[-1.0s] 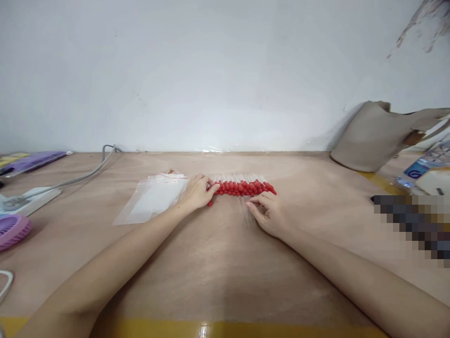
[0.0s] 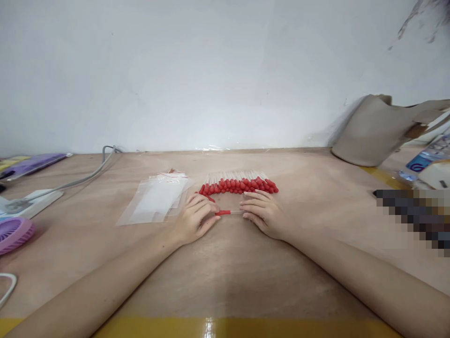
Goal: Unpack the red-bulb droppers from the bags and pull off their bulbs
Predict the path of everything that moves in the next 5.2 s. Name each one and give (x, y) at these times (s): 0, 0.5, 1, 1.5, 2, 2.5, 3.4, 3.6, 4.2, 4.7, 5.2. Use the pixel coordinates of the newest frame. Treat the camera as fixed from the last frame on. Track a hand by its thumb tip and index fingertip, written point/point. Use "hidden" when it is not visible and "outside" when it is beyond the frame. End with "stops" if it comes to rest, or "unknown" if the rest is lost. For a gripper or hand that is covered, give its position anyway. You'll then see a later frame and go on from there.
red dropper bulb: (224, 213) (225, 218) (226, 222) (228, 227) (225, 228) hidden hidden hidden hidden hidden hidden
clear glass dropper tube: (240, 212) (235, 217) (236, 222) (236, 227) (237, 228) (246, 204) hidden hidden hidden hidden hidden
red dropper bulb: hidden hidden (202, 189) (202, 189) (202, 189) (202, 189) (201, 190) (201, 190) (205, 184) (226, 213) (229, 219)
clear glass dropper tube: hidden hidden hidden hidden hidden hidden hidden hidden (216, 171) (241, 212) (237, 219)
left hand: (219, 218)/(221, 212) (229, 220)/(234, 215) (230, 225)/(234, 223) (227, 230)/(232, 230) (227, 232)/(233, 229) (199, 194)/(203, 191) (204, 192)/(203, 188) (208, 191)/(207, 188) (201, 190)/(197, 178) (216, 217)/(222, 211) (230, 223)/(236, 216)
right hand: (246, 215)/(239, 211) (240, 225)/(235, 213) (242, 227)/(237, 225) (243, 231)/(238, 228) (245, 232)/(241, 228) (255, 208)/(249, 202) (255, 208)/(256, 208) (252, 209)/(255, 207) (255, 209)/(253, 202) (246, 218)/(242, 206) (241, 221)/(239, 219)

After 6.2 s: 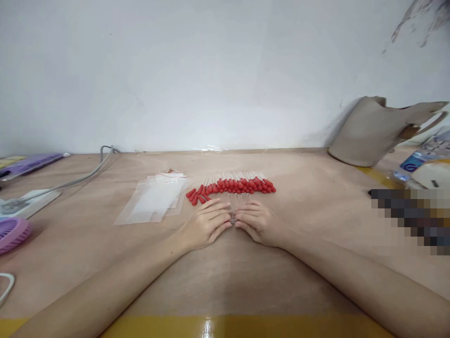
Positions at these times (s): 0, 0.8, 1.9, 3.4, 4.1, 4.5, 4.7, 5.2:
clear glass dropper tube: (233, 221) (236, 225) (252, 198) hidden hidden hidden hidden hidden
red dropper bulb: (201, 189) (201, 189) (201, 189) (201, 189) (198, 179) (222, 212) (225, 214) (228, 218)
clear glass dropper tube: hidden hidden hidden hidden (208, 169) (239, 215) (237, 215) (235, 218)
left hand: (229, 224)/(233, 221) (227, 226)/(232, 225) (199, 198)/(202, 194) (197, 188)/(192, 192) (198, 182)/(195, 184) (217, 216)/(217, 214) (219, 218)/(219, 215) (229, 222)/(232, 216)
right hand: (238, 224)/(234, 222) (242, 227)/(238, 224) (262, 203)/(257, 198) (249, 215)/(253, 206) (253, 209)/(255, 194) (244, 223)/(240, 205) (241, 219)/(237, 211) (237, 223)/(233, 214)

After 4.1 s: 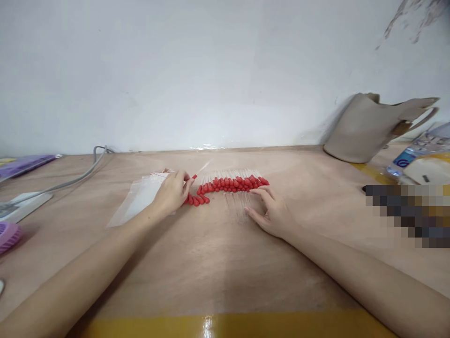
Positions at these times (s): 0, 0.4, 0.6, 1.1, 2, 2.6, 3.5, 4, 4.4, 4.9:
red dropper bulb: (193, 178) (217, 212) (220, 213) (223, 218) (224, 226) (206, 213) hidden hidden hidden hidden
clear glass dropper tube: (203, 168) (235, 214) (233, 214) (230, 218) (232, 226) (252, 207) hidden hidden hidden hidden
red dropper bulb: hidden (200, 190) (200, 190) (200, 190) (200, 190) (200, 190) (200, 190) (199, 189) (196, 186) (220, 218)
clear glass dropper tube: hidden hidden hidden hidden hidden hidden hidden hidden (207, 173) (236, 217)
left hand: (194, 182)/(191, 184) (213, 216)/(213, 214) (215, 217)/(215, 214) (224, 221)/(228, 215) (223, 230)/(229, 226) (207, 212)/(212, 209) (200, 193)/(196, 191) (199, 190)/(194, 194) (190, 190)/(189, 190) (213, 218)/(215, 219)
right hand: (249, 208)/(251, 192) (240, 222)/(236, 204) (237, 218)/(233, 210) (233, 222)/(229, 213) (239, 229)/(234, 225) (260, 212)/(250, 206) (253, 207)/(255, 207) (248, 216)/(251, 207) (252, 210)/(255, 187) (242, 221)/(237, 212)

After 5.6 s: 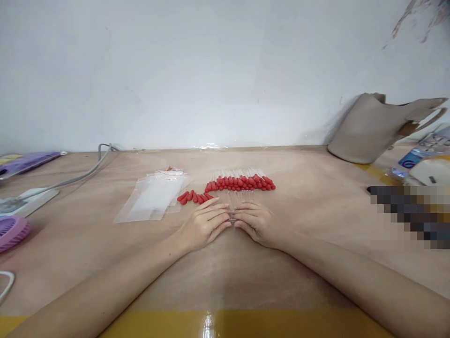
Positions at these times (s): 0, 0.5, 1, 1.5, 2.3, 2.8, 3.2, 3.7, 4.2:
clear glass dropper tube: (233, 222) (233, 224) (251, 206) (258, 196) hidden hidden hidden hidden hidden
red dropper bulb: (208, 188) (208, 188) (208, 188) (208, 188) (209, 185) (207, 179) (225, 217) (227, 220) hidden
clear glass dropper tube: hidden hidden hidden hidden hidden (211, 168) (242, 216) (236, 220) (235, 222)
left hand: (228, 224)/(232, 220) (225, 226)/(231, 224) (206, 210)/(211, 206) (190, 191)/(187, 186) (211, 186)/(206, 188) (204, 182)/(202, 184) (219, 219)/(220, 217) (231, 227)/(236, 214) (229, 224)/(235, 223)
right hand: (237, 224)/(230, 220) (241, 227)/(235, 226) (259, 209)/(254, 207) (267, 203)/(264, 203) (258, 205)/(256, 205) (261, 201)/(254, 200) (253, 212)/(248, 195) (241, 222)/(239, 219) (239, 226)/(233, 222)

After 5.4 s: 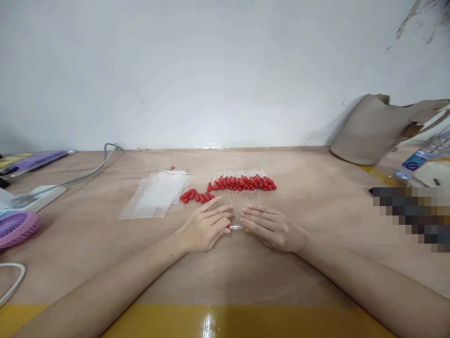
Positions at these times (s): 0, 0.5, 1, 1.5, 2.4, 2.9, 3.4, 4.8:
red dropper bulb: (229, 227) (187, 181) hidden hidden hidden hidden hidden hidden
clear glass dropper tube: (237, 227) (260, 192) hidden hidden hidden hidden hidden hidden
red dropper bulb: (209, 187) (209, 187) (209, 187) (210, 185) (223, 209) (229, 213) hidden (184, 178)
clear glass dropper tube: hidden hidden hidden hidden (237, 208) (237, 213) (238, 215) (256, 192)
left hand: (226, 227)/(228, 228) (189, 182)/(190, 179) (190, 184)/(187, 185) (213, 186)/(205, 193) (219, 213)/(220, 210) (232, 217)/(235, 208) (233, 218)/(240, 208) (185, 181)/(188, 178)
right hand: (254, 229)/(242, 224) (268, 199)/(264, 194) (265, 202)/(262, 201) (262, 200)/(262, 202) (244, 217)/(238, 200) (243, 216)/(234, 208) (242, 219)/(232, 210) (263, 199)/(260, 197)

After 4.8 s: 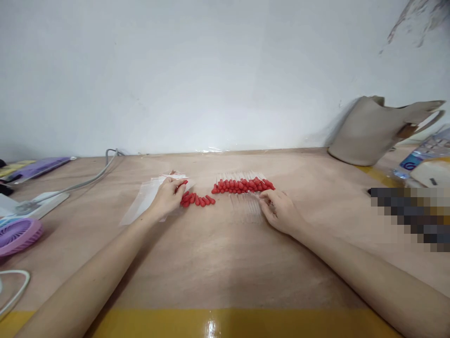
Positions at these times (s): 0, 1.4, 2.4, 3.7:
red dropper bulb: (214, 191) hidden (230, 215) (229, 221)
right hand: (263, 202)/(260, 200) (253, 213)/(256, 203) (242, 217)/(235, 212) (244, 224)/(237, 221)

